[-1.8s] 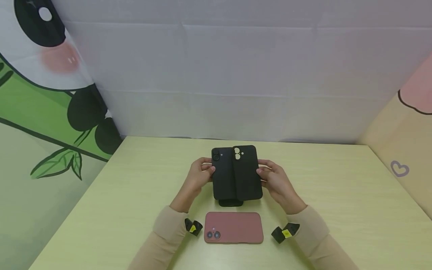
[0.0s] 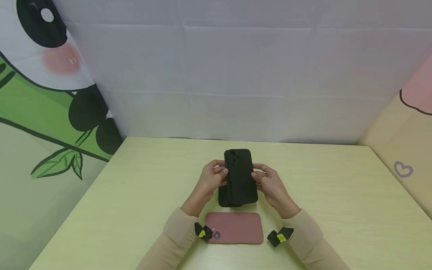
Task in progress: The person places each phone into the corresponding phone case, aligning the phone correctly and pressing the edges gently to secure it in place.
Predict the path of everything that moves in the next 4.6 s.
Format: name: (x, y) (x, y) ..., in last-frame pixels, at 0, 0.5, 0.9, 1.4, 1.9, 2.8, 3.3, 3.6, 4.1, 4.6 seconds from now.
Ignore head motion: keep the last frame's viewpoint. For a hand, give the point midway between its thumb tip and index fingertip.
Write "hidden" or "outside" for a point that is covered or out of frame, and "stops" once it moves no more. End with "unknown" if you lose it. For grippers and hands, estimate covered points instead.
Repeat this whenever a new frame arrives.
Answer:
black phone case: (243, 176) (241, 175) (241, 176) (241, 174) (239, 178) (240, 184) (241, 184) (245, 179) (250, 167) (249, 166)
left hand: (222, 166) (222, 164) (224, 166) (224, 164) (225, 164) (229, 167) (230, 167) (231, 169) (224, 173) (222, 169)
right hand: (245, 169) (245, 170) (244, 170) (245, 169) (246, 165) (250, 164) (250, 164) (255, 161) (264, 156) (263, 157)

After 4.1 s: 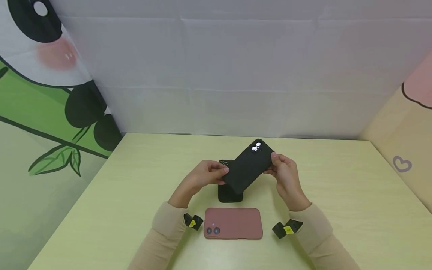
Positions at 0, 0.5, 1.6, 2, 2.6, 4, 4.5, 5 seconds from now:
black phone case: (248, 167) (247, 165) (247, 158) (246, 161) (247, 166) (247, 169) (241, 170) (238, 170)
left hand: (222, 172) (220, 167) (225, 169) (220, 166) (220, 164) (219, 159) (215, 155) (211, 155)
right hand: (263, 155) (262, 156) (264, 153) (261, 150) (263, 151) (261, 154) (258, 158) (253, 158)

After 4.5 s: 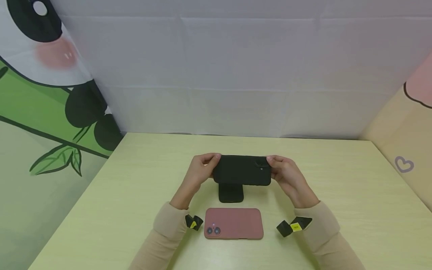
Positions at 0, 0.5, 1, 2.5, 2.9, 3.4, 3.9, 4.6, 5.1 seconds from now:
black phone case: (242, 170) (239, 170) (237, 173) (239, 166) (235, 167) (235, 171) (244, 186) (248, 190) (250, 190)
left hand: (216, 155) (211, 155) (210, 156) (216, 161) (214, 157) (215, 157) (228, 166) (234, 171) (236, 171)
right hand: (258, 159) (254, 158) (251, 163) (248, 165) (245, 169) (241, 174) (245, 161) (248, 161) (251, 161)

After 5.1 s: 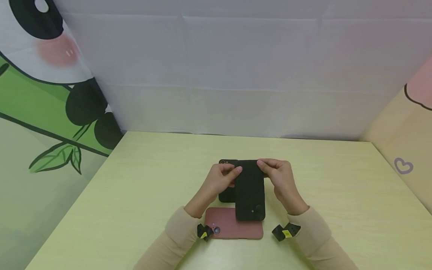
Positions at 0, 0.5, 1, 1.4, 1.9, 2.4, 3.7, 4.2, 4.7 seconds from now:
black phone case: (250, 190) (258, 182) (253, 179) (247, 168) (237, 154) (237, 159) (246, 150) (254, 158) (256, 168)
left hand: (236, 171) (241, 186) (237, 183) (232, 173) (226, 162) (219, 154) (217, 155) (232, 165) (229, 172)
right hand: (251, 161) (262, 155) (259, 155) (250, 161) (244, 172) (249, 170) (259, 154) (271, 148) (269, 150)

